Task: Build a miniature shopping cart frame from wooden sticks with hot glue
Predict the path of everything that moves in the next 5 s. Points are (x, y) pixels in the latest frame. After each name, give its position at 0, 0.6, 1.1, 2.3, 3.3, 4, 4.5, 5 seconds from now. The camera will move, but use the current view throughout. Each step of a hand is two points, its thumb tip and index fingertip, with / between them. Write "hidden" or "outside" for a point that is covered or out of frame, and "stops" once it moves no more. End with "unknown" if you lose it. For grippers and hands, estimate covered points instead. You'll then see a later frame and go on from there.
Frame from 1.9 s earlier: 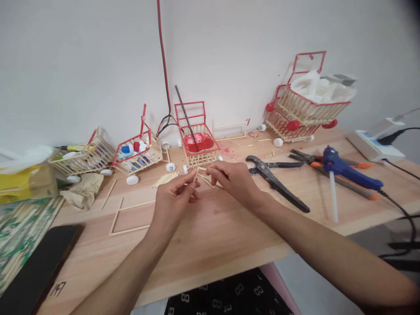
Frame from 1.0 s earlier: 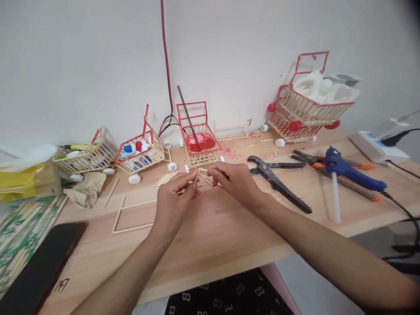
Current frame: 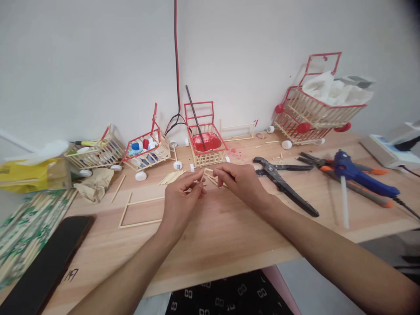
left hand: (203, 184)/(206, 169) (204, 183)/(208, 169) (204, 181)/(206, 169) (203, 179)/(205, 171) (203, 176)/(202, 172) stops
right hand: (216, 172)/(218, 183) (217, 172)/(218, 183) (216, 172)/(217, 183) (214, 175)/(216, 185) (213, 175)/(214, 184) (210, 177)/(210, 185) (210, 177)/(213, 188) (209, 177)/(209, 184)

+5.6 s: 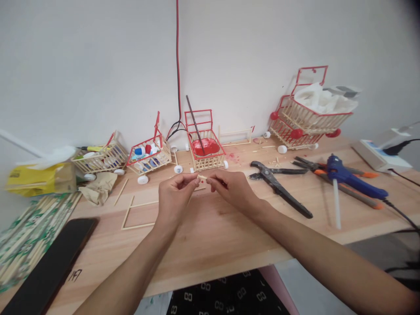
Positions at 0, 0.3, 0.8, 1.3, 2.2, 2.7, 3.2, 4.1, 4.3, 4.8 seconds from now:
L-shaped wooden stick frame: (199, 178) (199, 178) (199, 178) (198, 180) (200, 178) (200, 179) (200, 179) (198, 188) stops

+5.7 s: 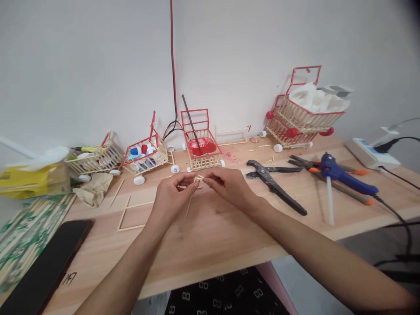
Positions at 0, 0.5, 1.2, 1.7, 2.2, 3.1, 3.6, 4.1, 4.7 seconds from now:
L-shaped wooden stick frame: (196, 183) (195, 185) (193, 188) (190, 188) (190, 183) (188, 184) (185, 180) (169, 171) (168, 173)
left hand: (199, 183)/(198, 176) (197, 184)/(199, 177) (198, 183)/(198, 177) (196, 182)/(194, 175) (193, 178)/(190, 172) (189, 177)/(186, 170) (184, 175)/(181, 167) (168, 168)/(165, 162) (168, 168)/(165, 162)
right hand: (205, 179)/(206, 184) (206, 180)/(208, 186) (204, 180)/(206, 185) (204, 181)/(203, 178) (219, 162)/(212, 170) (283, 163)/(276, 163) (313, 190)/(307, 189) (235, 193)/(235, 195) (249, 194)/(248, 198)

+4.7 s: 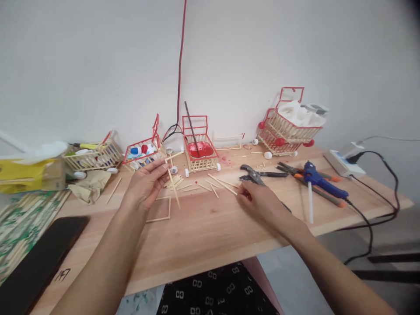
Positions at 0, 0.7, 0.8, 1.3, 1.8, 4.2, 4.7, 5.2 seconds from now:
L-shaped wooden stick frame: (169, 171) (183, 180) (185, 181) (196, 188) (198, 192) stops
long wooden stick: (222, 185) (226, 188) (226, 192) (230, 198) stops
blue hot glue gun: (317, 178) (317, 178) (317, 178) (317, 178) (317, 178) (312, 176) (337, 168) (257, 176)
left hand: (170, 167)/(167, 161) (185, 174)/(182, 169) (187, 176)/(184, 169) (200, 184)/(200, 176) (203, 186)/(205, 180) (202, 184)/(200, 182) stops
right hand: (242, 194)/(241, 198) (242, 204)/(245, 210) (242, 202)/(245, 208) (213, 183)/(213, 173) (206, 185)/(208, 189) (314, 183)/(319, 172) (323, 171)/(319, 171) (259, 186)/(250, 197)

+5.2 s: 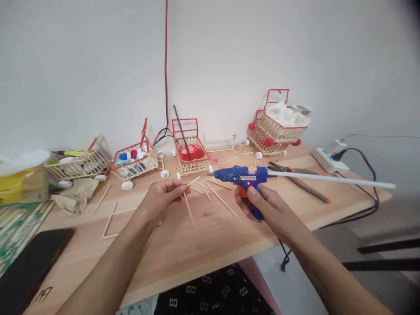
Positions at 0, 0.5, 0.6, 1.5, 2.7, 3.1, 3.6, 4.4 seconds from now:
blue hot glue gun: (245, 179) (238, 179) (237, 178) (237, 178) (237, 176) (236, 184) (296, 171) (315, 177)
left hand: (189, 187)/(189, 186) (189, 186)/(189, 187) (189, 187)/(189, 187) (189, 186)/(188, 185) (189, 187)/(189, 186) (188, 186)/(188, 186) (183, 182)/(182, 180) (185, 184)/(184, 181)
right hand: (247, 188)/(239, 200) (240, 187)/(238, 200) (239, 186)/(238, 201) (239, 186)/(242, 202) (239, 186)/(242, 201) (237, 197)/(239, 207) (296, 179)/(295, 170) (221, 194)/(226, 193)

